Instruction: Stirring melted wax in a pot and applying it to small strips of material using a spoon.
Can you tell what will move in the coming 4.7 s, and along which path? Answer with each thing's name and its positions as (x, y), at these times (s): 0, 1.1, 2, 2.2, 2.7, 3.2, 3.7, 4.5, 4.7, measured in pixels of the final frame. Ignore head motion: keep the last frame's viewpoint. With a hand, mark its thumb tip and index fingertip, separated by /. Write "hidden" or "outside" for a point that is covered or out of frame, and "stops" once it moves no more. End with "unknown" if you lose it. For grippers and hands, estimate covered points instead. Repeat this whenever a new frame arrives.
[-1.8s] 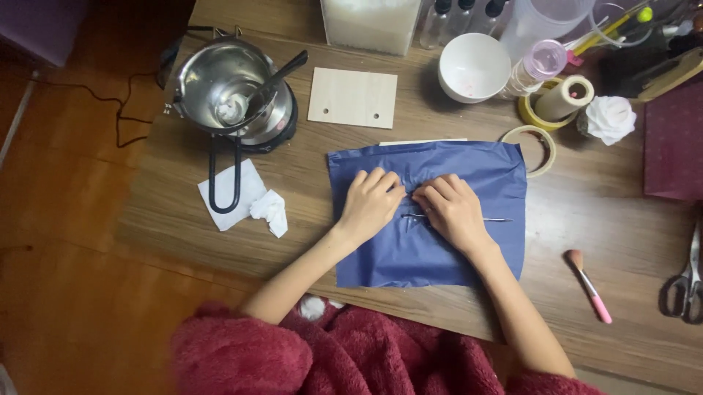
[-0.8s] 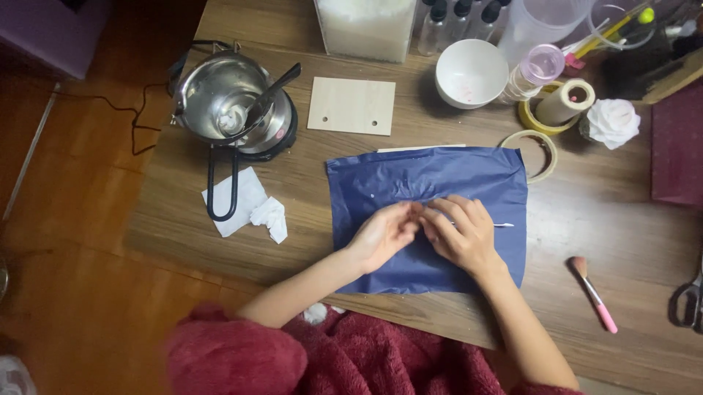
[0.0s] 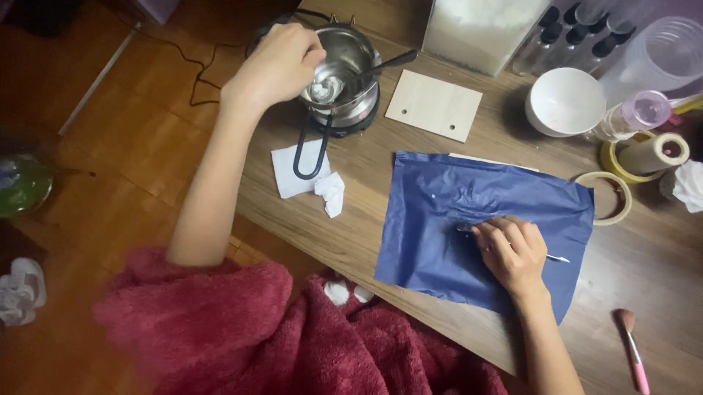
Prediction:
left hand: (310, 51)/(292, 69) (424, 159)/(421, 168) (415, 188)/(419, 178) (415, 186)/(419, 176) (445, 197)/(457, 210) (448, 221)/(454, 226) (432, 215)/(432, 224) (320, 40)/(305, 51) (423, 138)/(411, 140)
right hand: (477, 225)/(483, 230) (438, 198)/(437, 192) (430, 197)/(427, 198) (429, 194)/(427, 195) (455, 202)/(463, 204) (466, 227)/(466, 224) (485, 249)/(481, 233) (489, 236)/(484, 232) (470, 240)/(474, 231)

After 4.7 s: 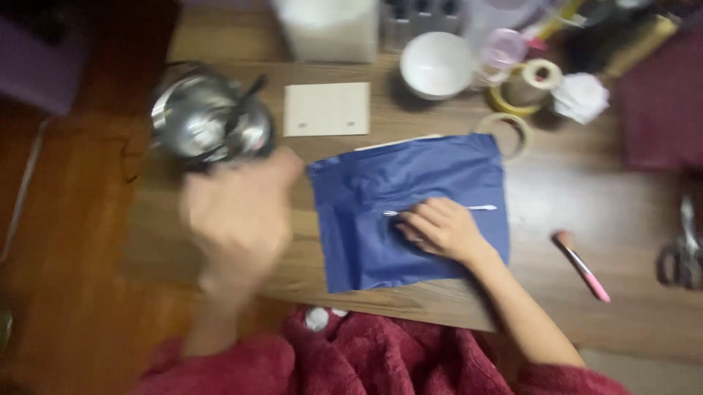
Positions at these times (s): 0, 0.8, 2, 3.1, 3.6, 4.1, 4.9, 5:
thin metal sculpting tool: (440, 211) (436, 207) (459, 195) (463, 207) (457, 211) (447, 203) (435, 206) (436, 206)
left hand: (286, 162)/(279, 167) (383, 181)/(392, 177) (394, 200)/(392, 160) (408, 205)/(410, 207) (409, 207)/(411, 211) (401, 197)/(405, 201) stops
right hand: (400, 227)/(402, 217) (421, 208)/(421, 206) (433, 196)/(427, 200) (427, 213)/(416, 207) (433, 221)/(418, 207) (435, 213)/(421, 198) (435, 212)/(418, 201) (429, 209)/(415, 201)

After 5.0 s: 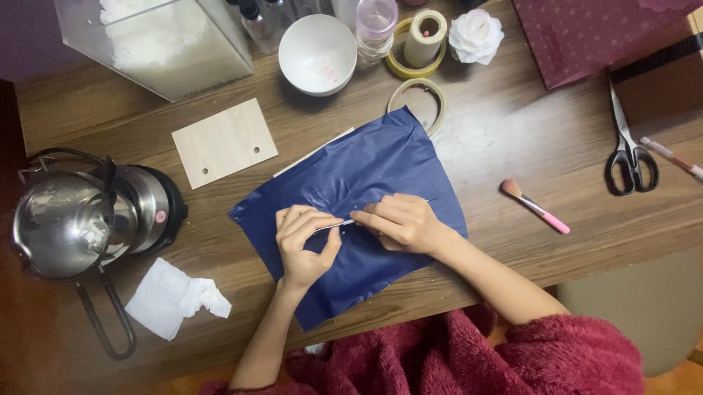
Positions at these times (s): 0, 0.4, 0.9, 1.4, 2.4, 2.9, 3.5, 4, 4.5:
blue plastic sheet: (353, 215) (353, 215) (353, 215) (353, 215) (353, 215) (353, 215) (353, 215) (364, 214) (380, 229)
left hand: (335, 224)/(343, 223) (337, 225)/(344, 223) (340, 222)/(344, 222) (341, 217)/(343, 219) (343, 217)/(343, 221) (337, 217)/(335, 227) (323, 213)/(329, 225) (297, 181)/(277, 162) (329, 192)/(318, 169)
right hand: (367, 219)/(351, 215) (370, 220)/(353, 216) (370, 220)/(352, 213) (370, 217)/(354, 212) (362, 210)/(363, 214) (375, 217)/(366, 214) (364, 215)/(367, 216) (360, 219)/(360, 213) (366, 216)/(366, 213)

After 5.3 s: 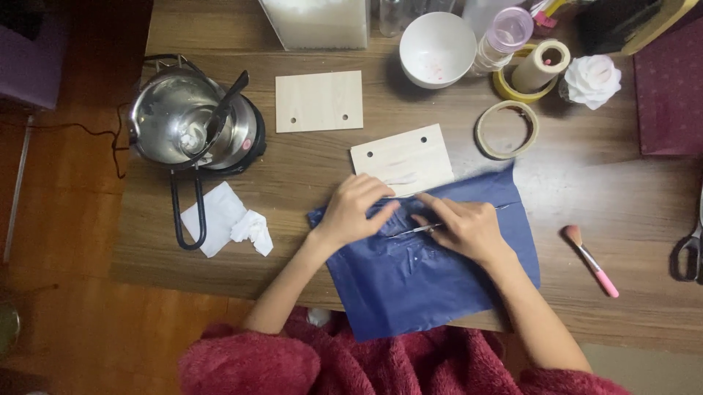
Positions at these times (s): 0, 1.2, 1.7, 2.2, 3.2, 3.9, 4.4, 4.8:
metal spoon: (219, 113) (219, 113) (219, 113) (219, 113) (219, 113) (217, 98) (235, 99) (240, 99)
thin metal sculpting tool: (448, 222) (449, 177) (443, 191) (413, 183) stops
blue plastic sheet: (428, 252) (415, 208) stops
small white twisted strip: hidden (361, 154) (376, 200) (378, 217) (338, 133) (383, 117) (398, 120) (407, 127)
left hand: (396, 203)/(395, 197) (361, 160)/(383, 169) (379, 195)/(391, 190) (385, 228)/(404, 202) (347, 149)/(360, 149) (385, 160)/(390, 170) (368, 163)/(371, 170) (366, 156)/(370, 165)
right hand: (422, 218)/(419, 199) (424, 169)/(429, 149) (429, 192)/(426, 189) (415, 197)/(416, 188) (410, 128)/(405, 131) (241, 66)/(234, 69) (279, 64)/(269, 70) (288, 63)/(277, 68)

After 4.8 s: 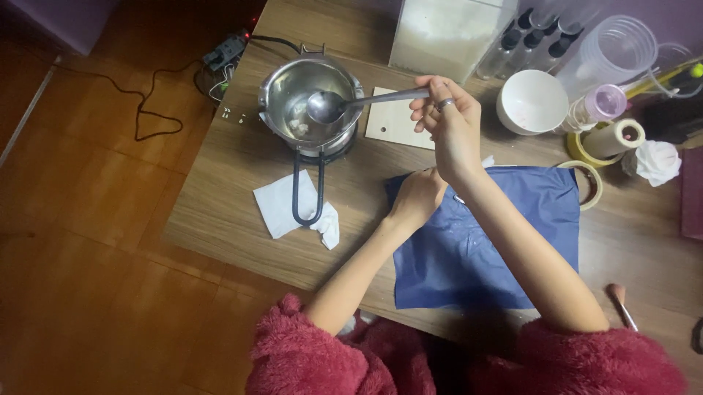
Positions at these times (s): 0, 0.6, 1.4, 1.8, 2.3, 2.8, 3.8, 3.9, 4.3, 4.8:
steel melting pot with black handle: (311, 103) (311, 103) (311, 103) (311, 103) (309, 104) (318, 107) (485, 235) (485, 236) (490, 233) (484, 226)
metal spoon: (373, 99) (365, 94) (366, 92) (385, 88) (472, 108) (549, 131) (532, 229) (530, 227) (530, 221) (512, 227)
small white twisted strip: (487, 162) (486, 164) (474, 155) (380, 185) (340, 194) (347, 186) (469, 312) (468, 312) (467, 313) (461, 307)
left hand: (439, 179)/(439, 188) (435, 185)/(434, 194) (431, 183)/(438, 185) (359, 205)/(367, 214) (293, 179)/(313, 214) (318, 192)/(321, 212) (455, 322)/(444, 335) (453, 322)/(442, 335) (448, 323)/(438, 335) (443, 317)/(433, 329)
right hand: (435, 80)/(417, 81) (431, 79)/(409, 81) (430, 80)/(411, 79) (464, 75)/(440, 73) (564, 106)/(535, 101) (651, 139)/(615, 131) (599, 227)/(580, 227) (599, 226)/(580, 226) (603, 220)/(580, 218) (584, 221)/(559, 222)

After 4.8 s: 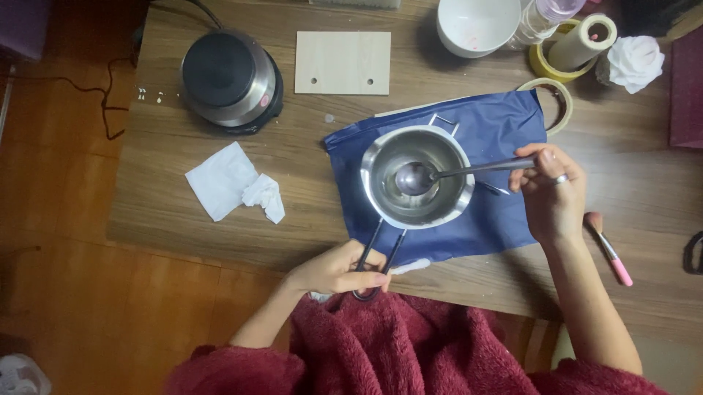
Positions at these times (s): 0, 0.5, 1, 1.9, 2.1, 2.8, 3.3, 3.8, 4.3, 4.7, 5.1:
steel melting pot with black handle: (417, 177) (366, 159) (298, 112) (216, 33) (195, 28) (275, 44) (301, 54) (370, 71) (405, 106) (437, 143) (440, 149)
metal spoon: (467, 170) (413, 156) (353, 101) (280, 8) (252, 13) (320, 35) (351, 42) (422, 65) (452, 103) (475, 146) (472, 156)
thin metal sculpting tool: (489, 187) (489, 187) (489, 187) (489, 187) (489, 187) (438, 162) (487, 148) (492, 132) stops
wooden board with two holes: (343, 63) (343, 63) (332, 40) (350, 45) (374, 114) (418, 204) (418, 204) (421, 205) (424, 176) stops
small white twisted strip: (410, 267) (374, 257) (329, 232) (288, 174) (280, 173) (319, 175) (334, 183) (373, 198) (397, 219) (421, 236) (423, 237)
left hand: (388, 281)/(382, 294) (349, 278)/(346, 290) (292, 255)/(296, 273) (234, 200)/(249, 221) (234, 196)/(256, 216) (273, 195)/(287, 216) (290, 200)/(300, 218) (331, 209)/(336, 227) (363, 228)/(364, 244) (396, 241)/(393, 255) (404, 244)/(400, 257)
right hand: (543, 151)/(518, 157) (534, 102)/(502, 92) (347, 110)/(343, 41) (368, 83)/(376, 24) (402, 168)/(411, 81) (441, 197)/(453, 171) (468, 141)/(483, 135) (436, 254)/(431, 180) (436, 213)/(454, 154) (448, 212)/(467, 153) (511, 164)/(516, 117)

